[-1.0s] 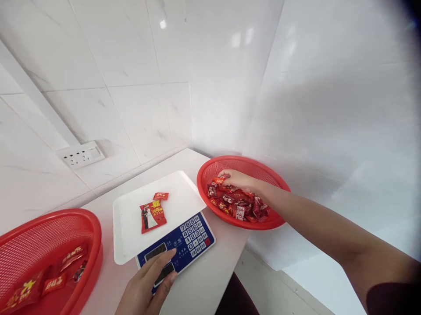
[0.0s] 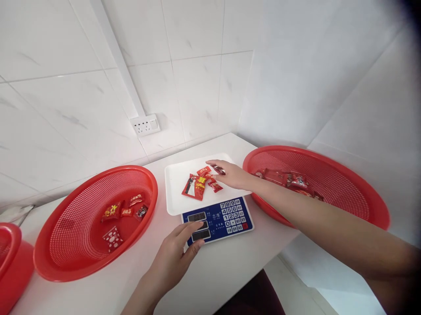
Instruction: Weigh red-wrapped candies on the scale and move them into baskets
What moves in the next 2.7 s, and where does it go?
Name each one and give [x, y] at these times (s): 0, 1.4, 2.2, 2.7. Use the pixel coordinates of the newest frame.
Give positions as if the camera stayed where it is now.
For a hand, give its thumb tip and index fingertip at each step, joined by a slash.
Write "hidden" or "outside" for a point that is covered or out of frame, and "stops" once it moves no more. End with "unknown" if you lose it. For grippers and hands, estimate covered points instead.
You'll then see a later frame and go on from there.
small maroon candy with white lettering: [218, 170] [213, 194] stops
dark brownish-red candy packet: hidden hidden [213, 232] [197, 195]
small red and white candy: hidden [299, 187] [236, 236] [248, 242]
left hand: [199, 239]/[203, 224] [183, 242]/[185, 234] [213, 233]/[215, 226] [199, 198]/[199, 190]
right hand: [213, 177]/[204, 163] [304, 189]/[305, 191] [227, 219]/[227, 226] [239, 227]/[239, 235]

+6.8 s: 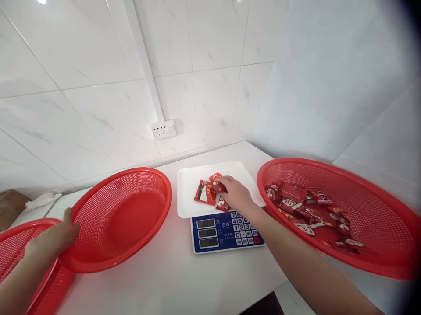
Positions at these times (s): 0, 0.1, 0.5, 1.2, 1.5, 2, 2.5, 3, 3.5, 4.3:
large red and yellow candy packet: [206, 192] [206, 192] [206, 193] [207, 193] [207, 194] [198, 181] [143, 210] stops
small maroon candy with white lettering: [223, 205] [223, 205] hidden hidden hidden [221, 185] [144, 223] stops
dark brownish-red candy packet: [219, 186] [223, 183] [162, 179] [120, 209] stops
right hand: [222, 190]/[215, 181] [224, 184]/[219, 178] [183, 193]/[185, 167] [213, 191]/[213, 182] [219, 176]/[221, 175] [206, 174]/[208, 178] [138, 174]/[139, 182] [281, 188]/[275, 172] [302, 225]/[283, 199] [295, 225]/[271, 191]

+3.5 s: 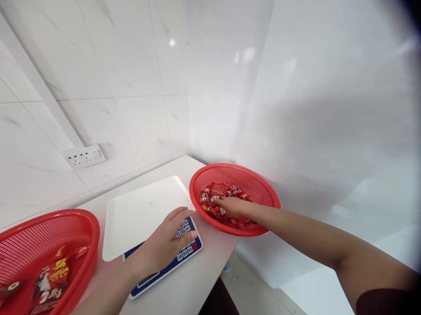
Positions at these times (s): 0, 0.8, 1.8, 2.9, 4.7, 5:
large red and yellow candy packet: hidden hidden [215, 175] [144, 228] [137, 213] [137, 213]
small maroon candy with white lettering: hidden hidden hidden [127, 231] [160, 206] [160, 206]
left hand: [195, 230]/[196, 213] [196, 240]/[191, 225] [165, 255]/[169, 238] [136, 222]/[138, 211] [151, 252]/[150, 234] [154, 253]/[154, 235]
right hand: [224, 218]/[211, 201] [220, 220]/[204, 197] [209, 180]/[207, 178] [132, 217]/[141, 223] [224, 195]/[222, 193] [220, 194]/[217, 182]

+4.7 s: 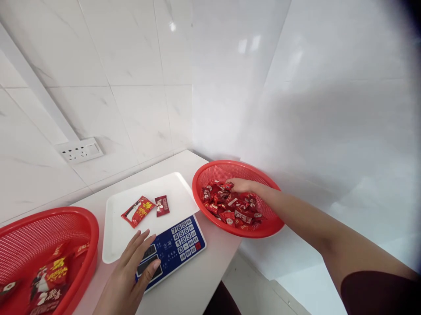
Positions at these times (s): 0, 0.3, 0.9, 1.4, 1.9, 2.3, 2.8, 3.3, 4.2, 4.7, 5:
red candy with round white label: hidden hidden hidden hidden [232, 187] [227, 186] [179, 259] [165, 217] [163, 221] [161, 225] [161, 225]
red candy with gold label: hidden hidden hidden hidden [224, 173] [220, 173] [153, 248] [100, 265] [143, 287] [151, 279] [154, 219]
dark red packet with white label: hidden hidden hidden hidden [221, 183] [215, 184] [164, 275] [123, 278] outside outside [142, 298]
left hand: [154, 256]/[153, 236] [157, 257]/[156, 237] [161, 260]/[160, 239] [157, 268]/[159, 245] [161, 265]/[164, 244] [164, 265]/[168, 243] [162, 251]/[169, 246] [110, 267]/[118, 253] [137, 294]/[150, 305] [145, 284]/[158, 305] [138, 278]/[150, 279]
right hand: [228, 193]/[225, 191] [224, 192]/[220, 180] [219, 201]/[208, 186] [221, 194]/[213, 189] [227, 177]/[222, 173] [222, 177]/[219, 173] [161, 258]/[158, 246] [156, 212]/[154, 205] [164, 223]/[150, 215] [142, 255]/[140, 256] [155, 219]/[155, 222]

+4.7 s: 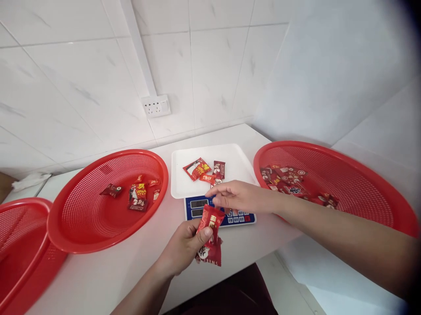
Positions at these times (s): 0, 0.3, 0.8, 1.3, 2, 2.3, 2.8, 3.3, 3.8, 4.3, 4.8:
red candy with round white label: [217, 183] [217, 183] [217, 183] [217, 183] [217, 183] [217, 183] [217, 183] [217, 183] [217, 183] [219, 186] [234, 275]
red candy with gold label: [211, 222] [215, 178] [212, 172] stops
dark red packet with white label: [209, 252] [206, 232] [206, 252] [225, 264] [211, 202] [200, 185] [204, 185] [199, 185] stops
left hand: [215, 224]/[219, 243] [207, 217]/[212, 222] [209, 255]/[208, 229] [227, 267]/[226, 246] [209, 202]/[207, 194] [199, 184]/[199, 177] [201, 186]/[207, 183] [199, 222]/[207, 225] [200, 246]/[209, 250] [198, 248]/[205, 252] [224, 260]/[232, 248]
right hand: [211, 202]/[204, 202] [219, 178]/[218, 180] [229, 212]/[219, 206] [231, 262]/[236, 273] [239, 234]/[229, 228] [246, 242]/[237, 240] [248, 246]/[237, 242] [246, 245]/[236, 240] [230, 204]/[225, 195] [230, 191]/[224, 193] [234, 255]/[231, 269]

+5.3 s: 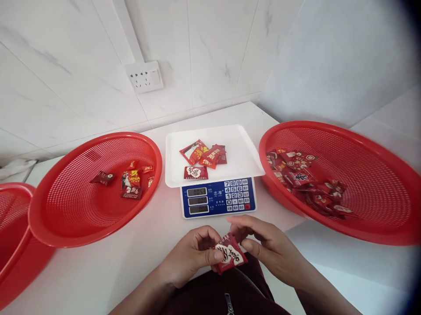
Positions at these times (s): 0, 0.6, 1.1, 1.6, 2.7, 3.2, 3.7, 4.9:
red plastic mesh basket: [13, 234] [13, 234] [13, 234] [13, 234] outside [36, 236] [97, 221] [97, 221]
red plastic mesh basket: [96, 188] [96, 188] [96, 188] [96, 188] [98, 164] hidden hidden outside
red candy with round white label: [230, 255] [231, 243] [327, 176] [361, 173] stops
red candy with gold label: [210, 157] [210, 157] [210, 157] [210, 157] [200, 160] [200, 160] [202, 159] [175, 148]
left hand: [227, 256]/[219, 249] [236, 251]/[218, 256] [210, 225]/[210, 229] [163, 192]/[159, 180] [20, 203]/[52, 188] unknown
right hand: [239, 241]/[223, 225] [229, 242]/[233, 255] [326, 181]/[316, 168] [213, 181]/[215, 157] [197, 167]/[195, 154] [197, 167]/[195, 154] [196, 172]/[198, 153] [216, 160]/[215, 143]

